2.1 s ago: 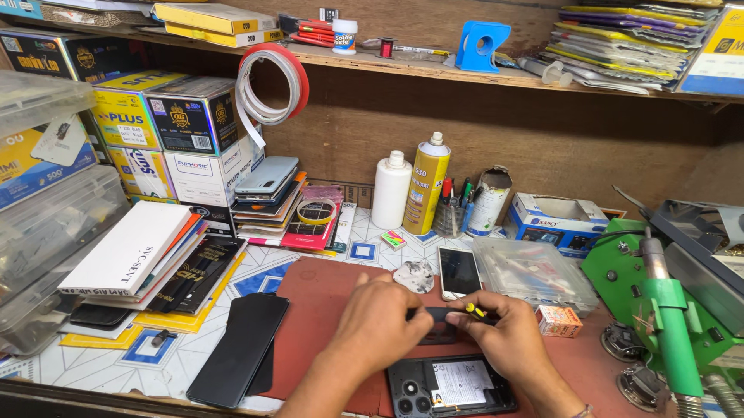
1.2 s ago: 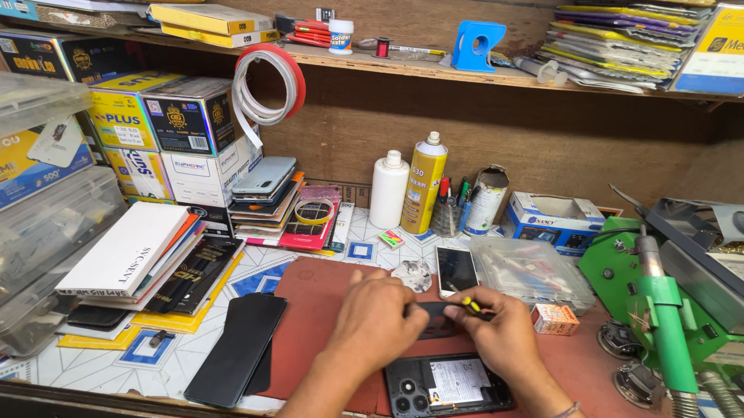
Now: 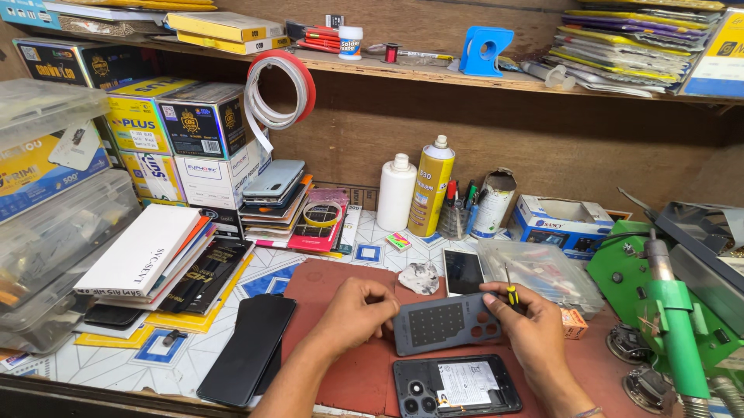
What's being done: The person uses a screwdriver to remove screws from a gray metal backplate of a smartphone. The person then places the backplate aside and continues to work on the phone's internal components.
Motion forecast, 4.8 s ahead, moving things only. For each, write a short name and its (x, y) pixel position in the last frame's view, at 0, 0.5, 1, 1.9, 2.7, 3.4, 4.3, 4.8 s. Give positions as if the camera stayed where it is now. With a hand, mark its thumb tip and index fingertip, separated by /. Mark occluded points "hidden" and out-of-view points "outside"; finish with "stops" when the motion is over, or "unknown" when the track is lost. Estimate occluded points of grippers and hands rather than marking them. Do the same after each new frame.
gray phone backplate: (449, 324) (450, 323) (448, 313) (433, 287) (425, 290) stops
yellow and black screwdriver: (511, 294) (519, 292) (526, 291) (481, 300) (473, 303) stops
left hand: (398, 305)/(399, 315) (399, 301)/(398, 315) (399, 308)/(399, 321) (401, 294)/(403, 297) (413, 304)/(413, 312) (413, 310)/(413, 315) stops
right hand: (490, 301)/(483, 290) (489, 297)/(484, 286) (493, 297)/(491, 287) (448, 319)/(477, 268) (454, 326)/(459, 278) (461, 328)/(462, 277) (456, 329)/(464, 279) (461, 333)/(464, 280)

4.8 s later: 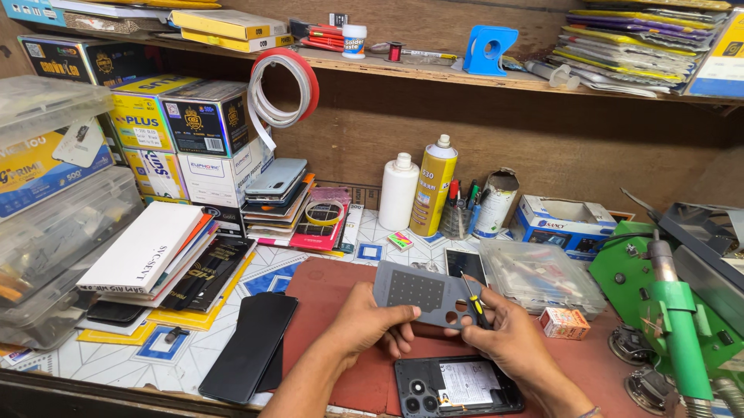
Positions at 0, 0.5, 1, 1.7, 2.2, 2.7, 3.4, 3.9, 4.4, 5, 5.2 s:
right hand: (463, 333)/(465, 280) (457, 330)/(465, 279) (461, 332)/(464, 280) (456, 328)/(466, 279) (462, 330)/(465, 278) (462, 329)/(465, 279) (457, 323)/(463, 280) (458, 323)/(471, 277) (461, 323)/(480, 282) (456, 317)/(476, 280) (457, 322)/(472, 281)

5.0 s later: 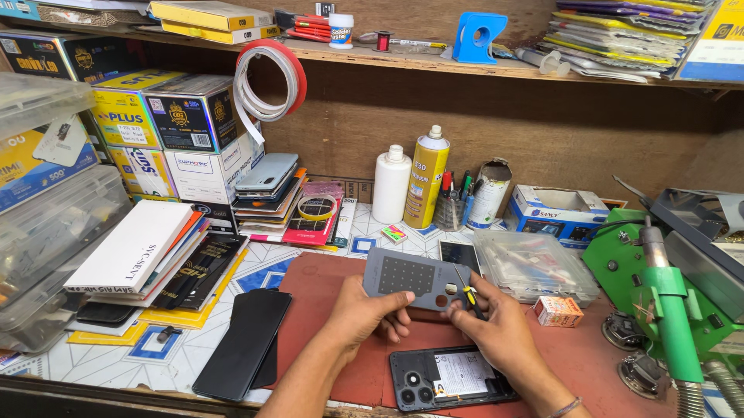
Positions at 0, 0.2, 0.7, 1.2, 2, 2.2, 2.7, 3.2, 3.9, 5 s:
left hand: (410, 295)/(405, 300) (409, 293)/(403, 298) (409, 291)/(405, 294) (404, 281)/(408, 292) (424, 313)/(429, 310) (423, 316)/(427, 313) (424, 327)/(425, 309) (422, 320)/(425, 304) (416, 317)/(417, 300) (416, 316)/(420, 302)
right hand: (452, 309)/(471, 271) (452, 313)/(467, 272) (451, 313)/(456, 270) (445, 301)/(441, 282) (439, 322)/(442, 273) (438, 324)/(439, 275) (437, 322)/(442, 270) stops

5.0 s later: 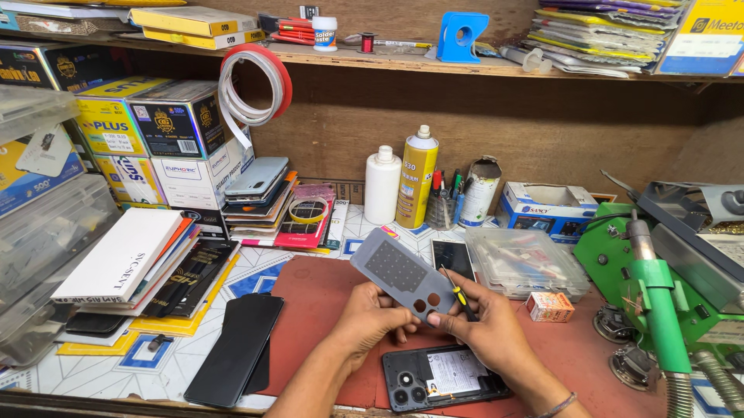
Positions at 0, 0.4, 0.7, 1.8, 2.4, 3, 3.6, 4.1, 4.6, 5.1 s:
gray phone backplate: (405, 274) (404, 274) (405, 274) (428, 295) (427, 296) (433, 295) (419, 290) (420, 292) (423, 291) (428, 297)
yellow and black screwdriver: (459, 295) (457, 297) (458, 297) (475, 287) (476, 287) (486, 285) (473, 291) (469, 292) (472, 293) (483, 276)
left hand: (411, 315)/(414, 302) (420, 320)/(418, 301) (415, 317)/(413, 300) (410, 313)/(392, 276) (400, 316)/(385, 245) (392, 318)/(397, 257) (405, 318)/(389, 248) (392, 325)/(395, 252) (390, 299)/(393, 267) (398, 266)/(391, 290)
right hand: (431, 320)/(440, 272) (430, 323)/(438, 275) (431, 321)/(440, 276) (468, 314)/(467, 268) (465, 309)/(462, 268) (472, 302)/(477, 258) (460, 301)/(463, 270) (455, 316)/(464, 260) (458, 314)/(466, 259) (466, 279)/(467, 263)

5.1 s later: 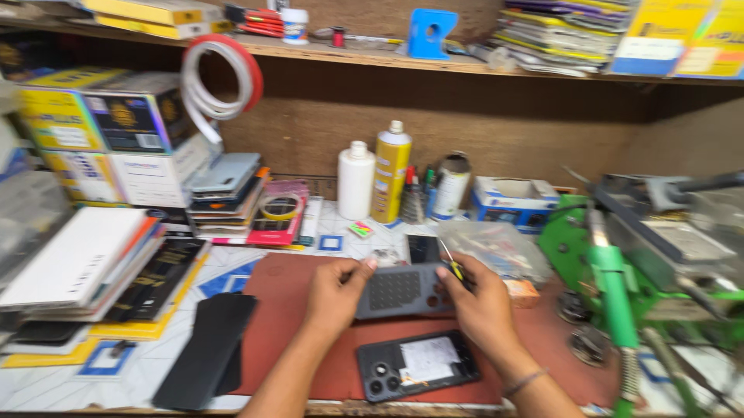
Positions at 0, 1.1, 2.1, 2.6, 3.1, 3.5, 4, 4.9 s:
gray phone backplate: (403, 290) (415, 273) (401, 288) (397, 296) (395, 286) (363, 298) stops
yellow and black screwdriver: (456, 268) (478, 240) (456, 270) (456, 281) (455, 281) (442, 274) (469, 275) (441, 288)
left hand: (373, 261)/(367, 285) (416, 299)/(408, 239) (378, 269)/(376, 270) (389, 288)/(385, 283) (383, 291)/(385, 282) (406, 350)/(392, 317) (400, 405)/(398, 336) (392, 397)/(384, 331)
right hand: (440, 271)/(441, 256) (448, 235)/(458, 229) (438, 269)/(436, 274) (439, 282)/(434, 284) (438, 285)/(437, 275) (456, 280)/(448, 255) (461, 270)/(482, 235) (425, 299)/(441, 247)

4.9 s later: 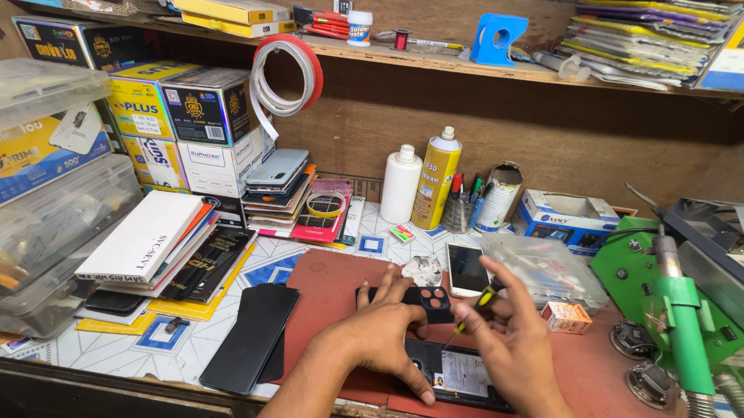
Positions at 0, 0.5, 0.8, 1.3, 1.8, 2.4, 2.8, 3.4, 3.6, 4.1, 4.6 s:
yellow and black screwdriver: (481, 302) (449, 319) (441, 323) (431, 330) (433, 328) stops
left hand: (421, 407)/(416, 338) (420, 410)/(421, 340) (413, 401)/(406, 338) outside/(417, 333) (368, 409)/(422, 320) (381, 405)/(422, 314) (374, 390)/(374, 301) (376, 393)/(373, 312) (378, 395)/(373, 313) (411, 343)/(404, 327) (417, 349)/(411, 336)
right hand: (464, 311)/(485, 260) (431, 336)/(441, 283) (429, 345)/(428, 291) (421, 347)/(409, 302) (423, 337)/(412, 291) (434, 328)/(426, 282) (434, 324)/(429, 274) (424, 330)/(422, 289) (430, 328)/(421, 283) (440, 333)/(429, 277) (423, 342)/(420, 292)

